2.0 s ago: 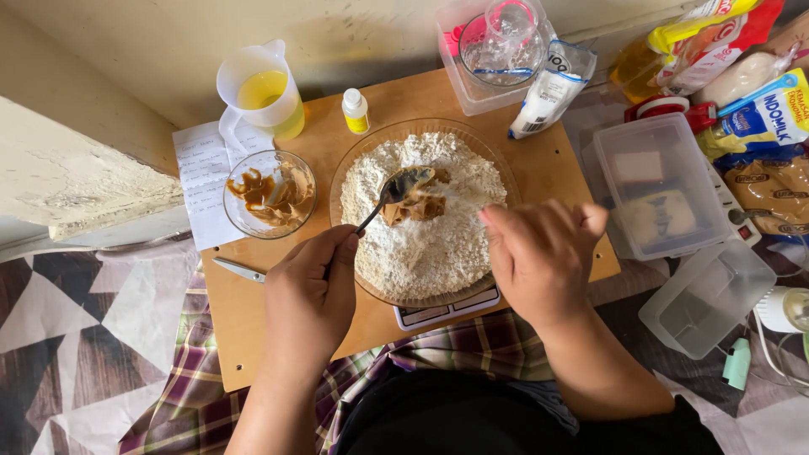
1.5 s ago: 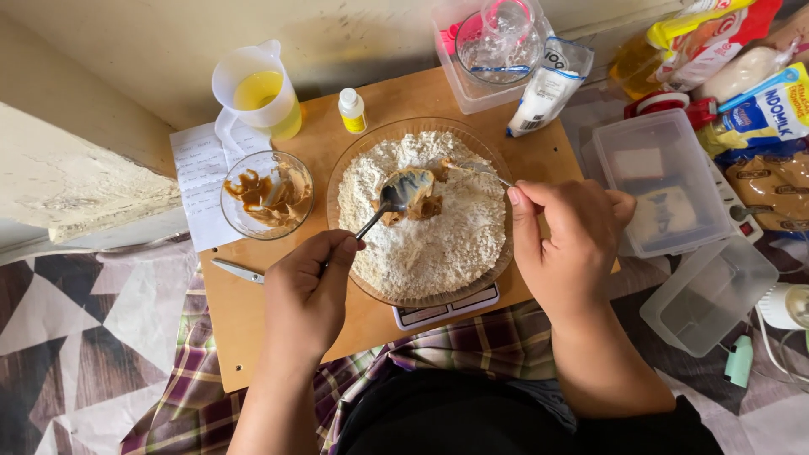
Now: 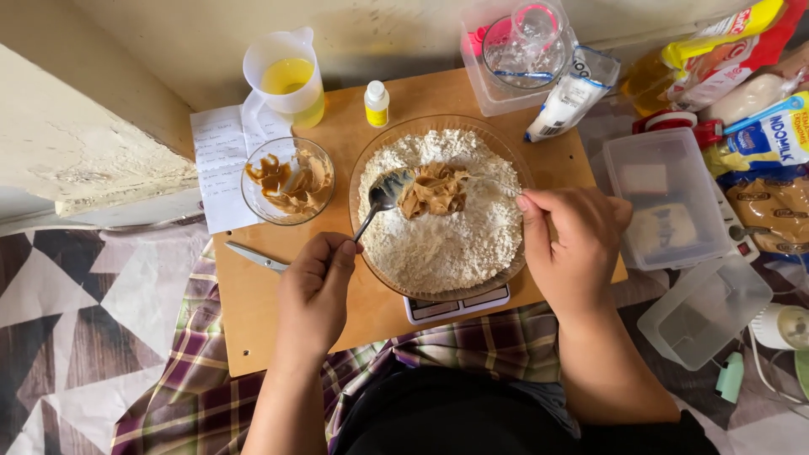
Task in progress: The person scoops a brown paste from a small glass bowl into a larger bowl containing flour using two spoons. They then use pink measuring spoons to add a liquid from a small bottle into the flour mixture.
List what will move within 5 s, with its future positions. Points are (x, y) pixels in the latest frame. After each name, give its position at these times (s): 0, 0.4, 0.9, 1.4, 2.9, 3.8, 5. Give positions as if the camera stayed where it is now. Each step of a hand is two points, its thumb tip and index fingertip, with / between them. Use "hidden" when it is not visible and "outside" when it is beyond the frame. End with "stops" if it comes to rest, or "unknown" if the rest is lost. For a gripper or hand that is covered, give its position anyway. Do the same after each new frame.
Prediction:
small glass bowl of brown paste: (288, 181) (288, 181) (288, 181) (288, 181) (275, 188) (355, 231) (399, 218)
metal tablespoon: (370, 215) (325, 214) (278, 228) (307, 214) (283, 168) (371, 209) (436, 170)
slim metal spoon: (493, 181) (484, 176) (326, 128) (306, 148) (283, 141) (366, 179) outside
left hand: (345, 248)/(361, 254) (317, 256)/(331, 248) (292, 253)/(289, 253) (315, 229)/(325, 220) (251, 216)/(257, 203) (315, 270)/(316, 243) (358, 267)/(358, 228)
right hand: (526, 195)/(522, 199) (515, 194)/(506, 186) (385, 111)/(349, 120) (353, 165)/(333, 169) (319, 148)/(326, 156) (398, 187)/(401, 184) outside

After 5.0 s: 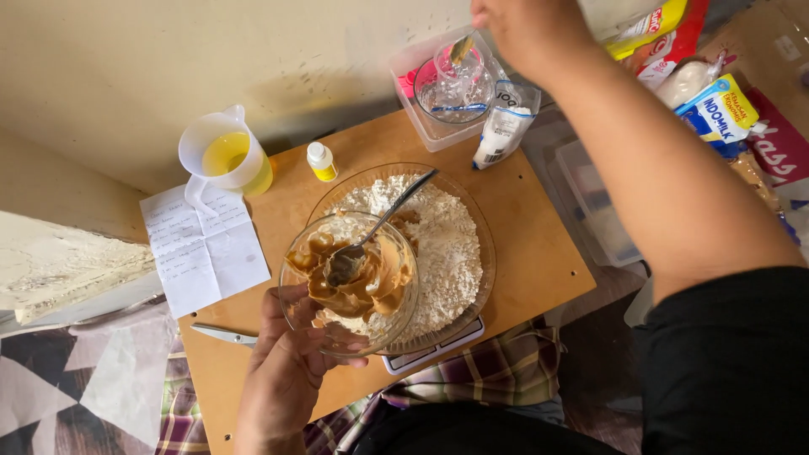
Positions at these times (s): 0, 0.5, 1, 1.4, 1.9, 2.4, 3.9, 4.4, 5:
small glass bowl of brown paste: (349, 281) (354, 285) (354, 271) (368, 290) (372, 304) (354, 286) (363, 293) (364, 288) (367, 298)
metal tablespoon: (382, 222) (388, 227) (370, 241) (365, 279) (369, 261) (408, 244) (405, 249) (407, 248) (408, 267)
slim metal spoon: (468, 39) (459, 55) (449, 64) stops
left hand: (318, 335)/(313, 295) (319, 336)/(315, 294) (325, 322)/(314, 265) (316, 311)/(328, 263) (315, 315)/(320, 263) (317, 311)/(301, 249) (308, 317)/(310, 245) (306, 317)/(305, 244) (317, 330)/(309, 252)
right hand: (483, 16)/(484, 20) (466, 23)/(458, 16) (404, 249)/(420, 231) (398, 256)/(420, 262) (406, 241)/(416, 245) (465, 243)/(449, 244) (468, 250)/(446, 256) (481, 255)/(448, 255) (468, 279)/(431, 280)

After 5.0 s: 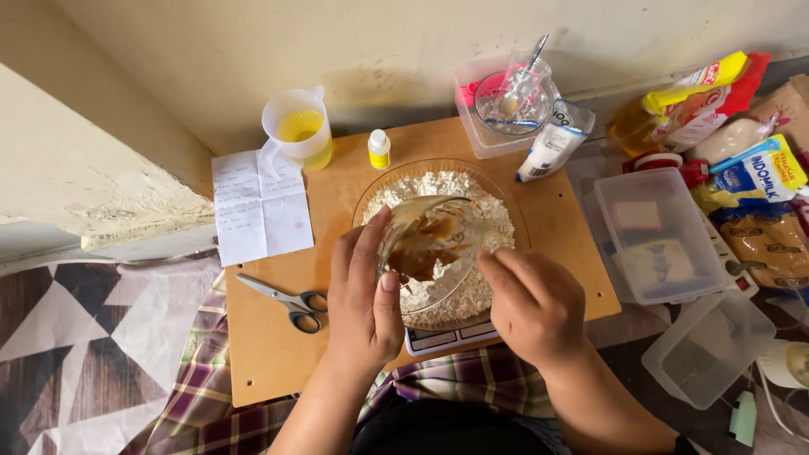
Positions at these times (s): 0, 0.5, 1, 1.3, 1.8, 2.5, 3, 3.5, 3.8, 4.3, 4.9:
small glass bowl of brown paste: (427, 253) (427, 252) (419, 244) (423, 243) (420, 234) (433, 215) (432, 193) (395, 161) (378, 167) (363, 179) (364, 182)
metal tablespoon: (455, 245) (460, 254) (466, 245) (468, 239) (471, 235) (453, 231) (456, 229) (486, 217) (477, 221) (482, 216) (490, 212)
left hand: (378, 273)/(381, 207) (379, 278)/(379, 211) (383, 268)/(375, 210) (392, 267)/(382, 200) (389, 256)/(383, 191) (400, 233)/(406, 173) (399, 217)/(402, 157) (365, 207)/(352, 137) (345, 217)/(329, 150) (334, 222)/(314, 158) (331, 223)/(312, 160)
right hand: (509, 266)/(476, 260) (513, 270)/(482, 266) (513, 266)/(499, 259) (506, 265)/(488, 258) (504, 261)/(486, 252) (494, 237)/(480, 245) (503, 229)/(485, 242) (541, 225)/(520, 230) (528, 227)/(508, 233) (533, 225)/(513, 227) (537, 224)/(518, 229)

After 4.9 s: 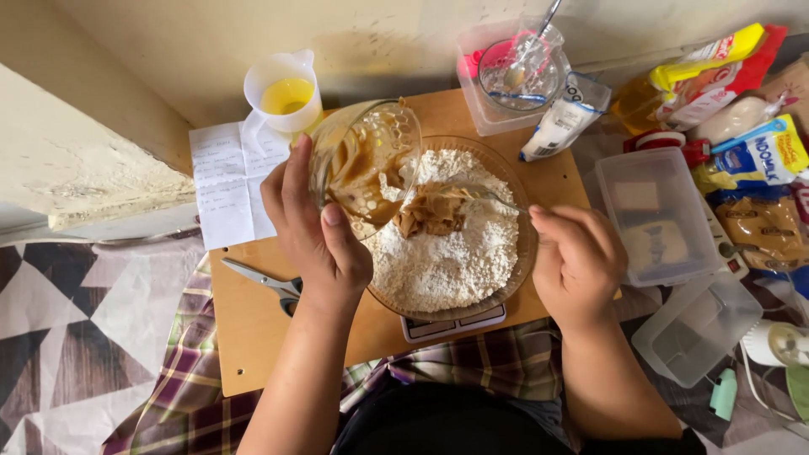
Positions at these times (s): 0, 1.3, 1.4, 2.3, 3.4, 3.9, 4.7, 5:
small glass bowl of brown paste: (363, 167) (388, 177) (390, 182) (384, 183) (350, 186) (356, 186) (396, 211) (416, 209)
metal tablespoon: (498, 198) (451, 163) (446, 156) (458, 232) (515, 207) (500, 212) (512, 198) (473, 184)
left hand: (327, 214)/(303, 140) (359, 207)/(339, 139) (367, 210)/(348, 145) (363, 249)/(333, 170) (330, 251)/(286, 184) (326, 249)/(286, 178) (341, 236)/(342, 170) (369, 236)/(367, 166)
right hand: (548, 212)/(528, 217) (503, 192)/(477, 182) (493, 186)/(471, 175) (512, 240)/(488, 235) (570, 229)/(549, 222) (560, 233)/(537, 224) (599, 218)/(549, 207) (546, 212)/(508, 194)

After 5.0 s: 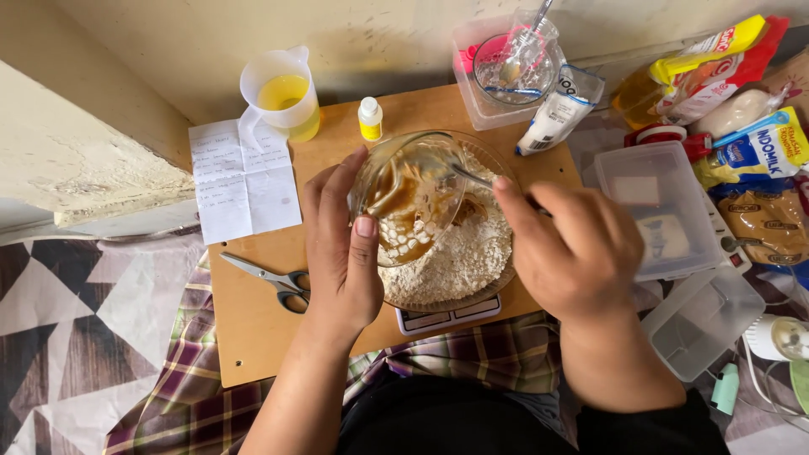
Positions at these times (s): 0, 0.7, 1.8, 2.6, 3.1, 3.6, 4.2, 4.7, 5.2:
small glass bowl of brown paste: (406, 197) (396, 188) (374, 175) (387, 188) (398, 194) (404, 196) (406, 192) (418, 204) (428, 214)
metal tablespoon: (464, 173) (418, 210) (427, 235) (452, 181) (455, 174) (453, 191) (452, 193) (435, 198) (486, 183)
left hand: (358, 222)/(359, 156) (360, 226)/(350, 159) (362, 225)/(325, 163) (355, 239)/(330, 170) (352, 239)/(336, 174) (360, 232)/(334, 169) (368, 233)/(340, 174) (363, 230)/(357, 174) (401, 242)/(379, 184)
right hand: (536, 200)/(498, 183) (465, 228)/(443, 213) (479, 248)/(458, 238) (501, 198)/(473, 190) (504, 201)/(477, 189) (502, 221)/(476, 204) (504, 222)/(473, 209) (499, 234)/(451, 215) (544, 189)/(527, 200)

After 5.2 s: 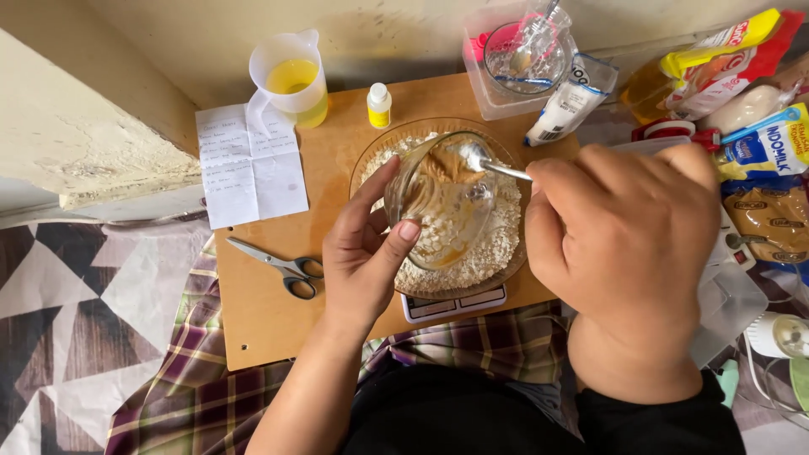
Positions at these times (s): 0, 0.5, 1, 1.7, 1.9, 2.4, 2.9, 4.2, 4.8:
small glass bowl of brown paste: (440, 200) (439, 205) (442, 212) (414, 193) (401, 188) (378, 180) (404, 198) (409, 177) (367, 166)
metal tablespoon: (501, 169) (503, 171) (490, 175) (490, 217) (496, 222) (527, 231) (503, 202) (474, 187) (494, 186)
left hand: (413, 228)/(391, 169) (402, 229)/(383, 173) (396, 231)/(387, 177) (341, 190)/(354, 165) (323, 188)/(346, 167) (292, 184)/(336, 162) (324, 200)/(355, 176) (429, 218)/(382, 157) (382, 219)/(316, 168)
right hand: (560, 175)/(542, 187) (567, 171)/(540, 195) (561, 174)/(517, 178) (528, 226)/(512, 225) (528, 233)/(515, 231) (556, 243)/(546, 243) (525, 231)/(519, 223) (541, 191)/(507, 196) (537, 199)/(526, 203)

